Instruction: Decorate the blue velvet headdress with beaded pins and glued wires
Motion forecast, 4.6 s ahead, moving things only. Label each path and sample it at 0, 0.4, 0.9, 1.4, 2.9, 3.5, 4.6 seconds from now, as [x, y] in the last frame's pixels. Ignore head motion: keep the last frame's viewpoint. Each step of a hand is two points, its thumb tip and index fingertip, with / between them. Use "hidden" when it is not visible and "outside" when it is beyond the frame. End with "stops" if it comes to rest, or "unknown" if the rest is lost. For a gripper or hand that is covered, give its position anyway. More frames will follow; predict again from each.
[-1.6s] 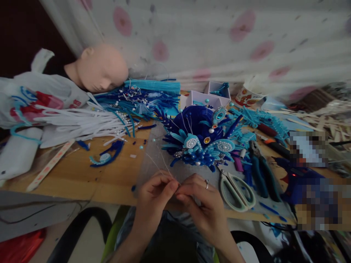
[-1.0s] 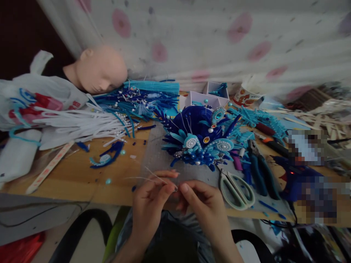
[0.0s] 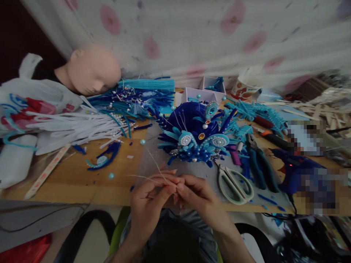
thin wires tipped with turquoise beads: [156, 174] [152, 175] [154, 173] [157, 171] [156, 170] [159, 171] [169, 176]
left hand: [172, 183]/[177, 188] [169, 179]/[174, 183] [170, 177]/[172, 181] [170, 176]/[172, 177] [165, 179]/[170, 188] [169, 182]/[172, 192] [182, 194]/[177, 201]
right hand: [174, 183]/[173, 199] [172, 186]/[166, 191] [172, 185]/[171, 199] [171, 183]/[162, 186] [169, 188]/[168, 203] [175, 194]/[177, 210] [174, 192]/[176, 200]

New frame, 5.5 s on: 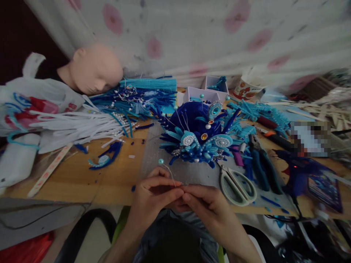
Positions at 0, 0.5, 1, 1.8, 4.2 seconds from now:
thin wires tipped with turquoise beads: [172, 177] [168, 181] [165, 176] [169, 166] [226, 119]
left hand: [183, 189]/[181, 184] [183, 194]/[178, 190] [180, 190]/[177, 192] [182, 178]/[182, 185] unknown
right hand: [180, 194]/[169, 198] [176, 197]/[174, 202] [176, 190]/[174, 198] [180, 186]/[184, 203] [226, 123]/[225, 130]

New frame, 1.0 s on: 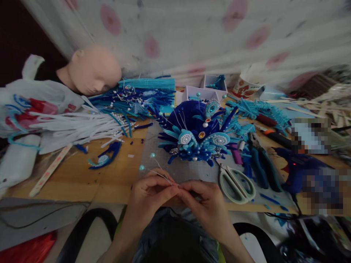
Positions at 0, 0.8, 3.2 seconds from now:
thin wires tipped with turquoise beads: [163, 175] [168, 164] [223, 117]
left hand: [178, 188]/[175, 190] [180, 176]/[180, 184] unknown
right hand: [174, 188]/[173, 196] [178, 184]/[182, 201] [223, 121]/[222, 129]

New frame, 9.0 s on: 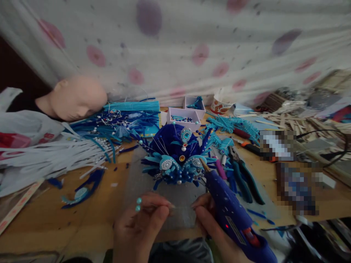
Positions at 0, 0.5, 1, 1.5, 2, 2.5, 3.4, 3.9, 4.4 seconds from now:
thin wires tipped with turquoise beads: [165, 207] [153, 188] [155, 189] [153, 190] [153, 189] [156, 186] [164, 185] [166, 189] [166, 189]
dark blue hot glue gun: [233, 216] [228, 219] [223, 223] [223, 222] [220, 225] [222, 221] [224, 227] [223, 228] [227, 229]
left hand: [167, 203]/[164, 203] [150, 184]/[143, 187] [149, 186]/[145, 189] [146, 189]/[140, 191] [145, 185]/[139, 191] [152, 182]/[145, 188] [161, 191]/[163, 187] [166, 193]/[168, 189] [164, 193]/[166, 191]

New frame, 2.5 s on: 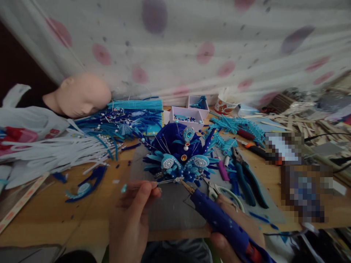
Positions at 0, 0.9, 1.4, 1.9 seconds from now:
thin wires tipped with turquoise beads: [157, 185] [165, 184] [167, 188] [167, 188]
dark blue hot glue gun: [224, 224] [226, 229] [225, 230] [228, 232]
left hand: [153, 180]/[146, 186] [162, 190]/[164, 186] [167, 192]/[169, 188] [165, 192]/[167, 190]
right hand: [212, 235]/[211, 233] [223, 253]/[211, 236] [223, 261]/[215, 241] [221, 260]/[208, 234]

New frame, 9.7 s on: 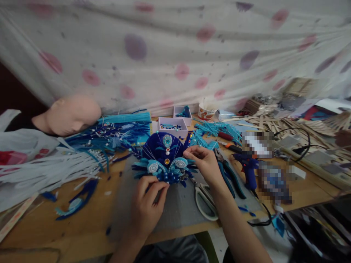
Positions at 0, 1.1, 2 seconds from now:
left hand: [163, 184]/[168, 187] [160, 186]/[166, 189] [153, 191]/[161, 194]

